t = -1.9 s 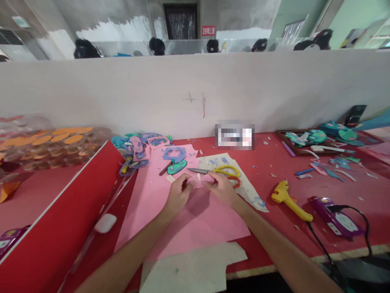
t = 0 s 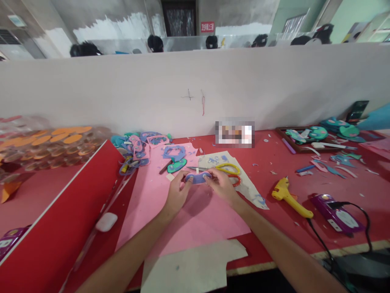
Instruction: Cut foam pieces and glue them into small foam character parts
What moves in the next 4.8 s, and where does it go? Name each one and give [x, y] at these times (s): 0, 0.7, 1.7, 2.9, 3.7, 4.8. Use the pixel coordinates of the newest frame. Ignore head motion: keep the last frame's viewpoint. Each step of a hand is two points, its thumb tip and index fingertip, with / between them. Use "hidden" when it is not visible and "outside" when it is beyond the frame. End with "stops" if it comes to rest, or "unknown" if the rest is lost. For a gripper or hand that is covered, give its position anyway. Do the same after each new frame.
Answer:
left hand: [191, 177]/[191, 180] [193, 177]/[192, 180] [194, 177]/[194, 182] [195, 179]/[195, 171] [194, 179]/[193, 170] [197, 183]/[193, 168]

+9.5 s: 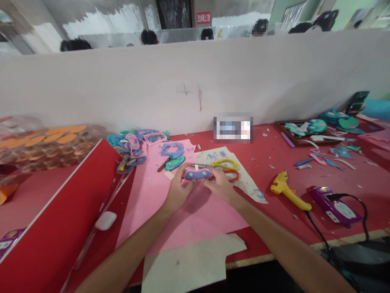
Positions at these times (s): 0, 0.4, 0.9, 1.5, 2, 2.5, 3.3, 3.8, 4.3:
right hand: [203, 179]/[200, 177] [203, 179]/[200, 178] [204, 180]/[200, 177] [199, 179]/[197, 173] [196, 184]/[200, 182] [195, 184]/[206, 187] [198, 180]/[207, 185] [197, 181]/[203, 185] [197, 180]/[199, 181]

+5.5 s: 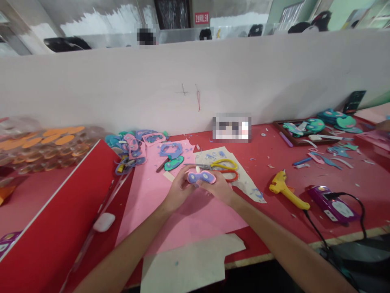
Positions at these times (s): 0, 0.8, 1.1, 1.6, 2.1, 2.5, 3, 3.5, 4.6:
left hand: [200, 182]/[196, 167] [200, 182]/[197, 167] [197, 180]/[192, 166] [193, 178]/[189, 165] [194, 178]/[191, 167] stops
right hand: [195, 184]/[200, 183] [195, 183]/[199, 183] [197, 178]/[197, 171] [199, 176]/[200, 172] [198, 178]/[198, 173] [199, 178]/[199, 175] [200, 178]/[199, 174] [200, 178]/[201, 180] [199, 177]/[200, 179]

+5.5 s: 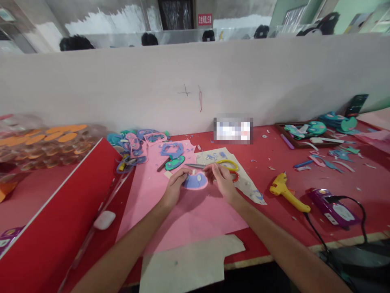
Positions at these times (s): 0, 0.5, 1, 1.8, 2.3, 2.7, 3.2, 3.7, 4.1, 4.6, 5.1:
pink and purple foam character piece: [195, 181] [196, 201] [197, 183] [201, 182] [203, 175] [198, 170] [198, 170] [211, 182] [208, 188] stops
yellow hot glue gun: [285, 191] hidden hidden hidden hidden hidden [285, 190] [279, 195] [243, 199] [225, 204] [224, 204]
left hand: [187, 174]/[191, 176] [192, 188]/[199, 187] [189, 173]/[190, 171] [194, 178]/[194, 180] [188, 170]/[193, 171] [190, 173]/[188, 179] [191, 173]/[188, 179] [201, 183]/[198, 190] [196, 187]/[194, 197] stops
right hand: [212, 163]/[205, 174] [213, 162]/[208, 170] [200, 176]/[200, 178] [207, 165]/[201, 176] [205, 170]/[208, 170] [205, 170]/[208, 171] [288, 195]/[290, 190] [282, 200]/[278, 190] [253, 203]/[242, 193] [237, 202]/[230, 201] [237, 201]/[229, 201]

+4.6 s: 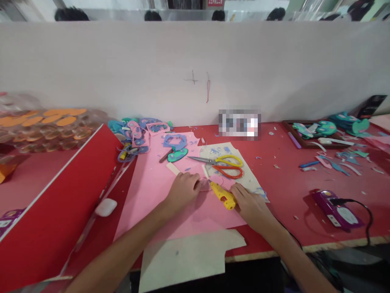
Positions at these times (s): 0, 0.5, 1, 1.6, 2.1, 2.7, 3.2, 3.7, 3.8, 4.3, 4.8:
left hand: [200, 182]/[197, 188] [200, 181]/[197, 188] [200, 181]/[197, 188] [199, 181]/[196, 187] [200, 182]/[196, 188] [204, 182]/[203, 185] [218, 202]/[211, 207] [217, 203]/[212, 211] [217, 203]/[212, 212] stops

